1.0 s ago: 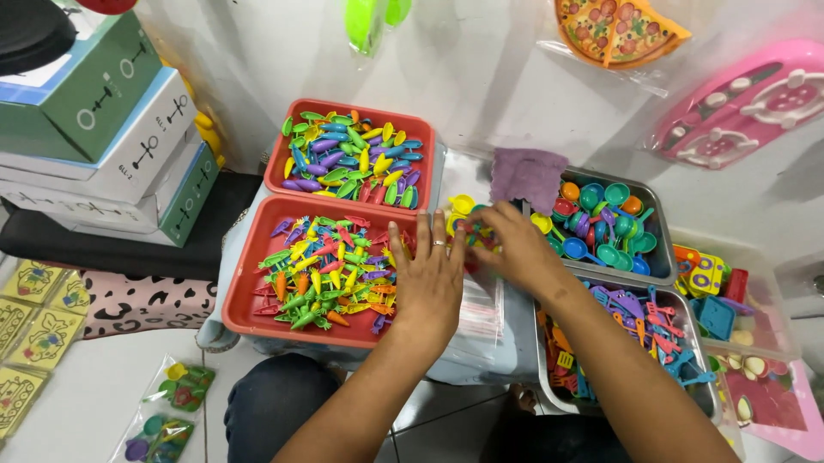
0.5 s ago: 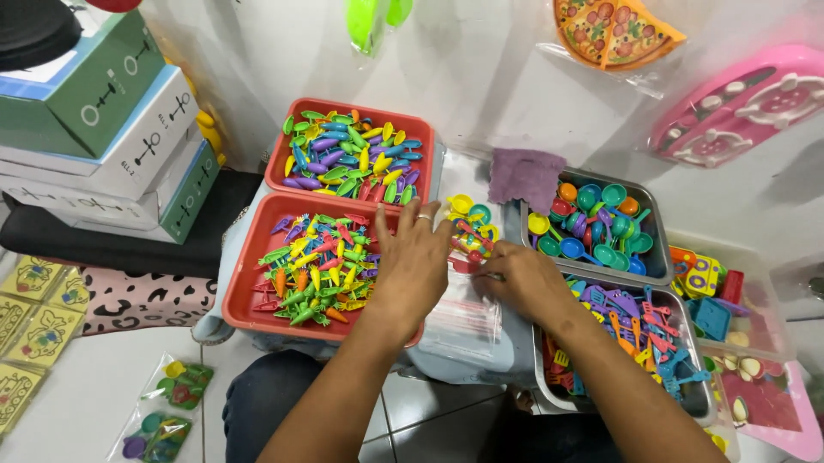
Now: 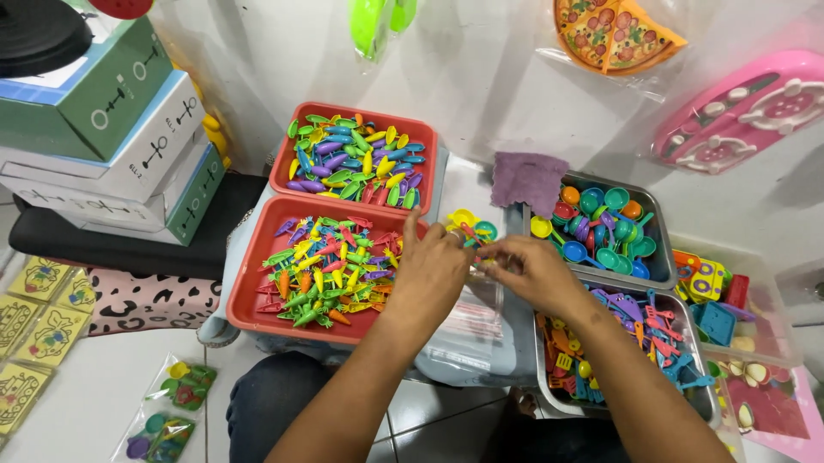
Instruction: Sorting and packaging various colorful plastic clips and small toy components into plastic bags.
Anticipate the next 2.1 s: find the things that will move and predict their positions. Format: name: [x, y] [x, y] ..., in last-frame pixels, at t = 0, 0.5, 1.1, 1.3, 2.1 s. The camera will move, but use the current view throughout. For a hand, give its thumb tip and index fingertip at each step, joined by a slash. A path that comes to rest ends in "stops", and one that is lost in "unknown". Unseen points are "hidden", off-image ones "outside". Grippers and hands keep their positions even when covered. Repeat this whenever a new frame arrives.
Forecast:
clear plastic bag: [469, 309] [450, 319] [464, 307] [466, 298] [467, 335]
left hand: [459, 260]/[465, 256] [461, 252]/[462, 247] [462, 266]/[462, 260] [475, 248]/[473, 245] [495, 277]/[496, 273]
right hand: [485, 272]/[484, 261] [469, 323]/[469, 298] [478, 274]/[468, 251] [481, 256]/[474, 241] [477, 254]/[480, 230]

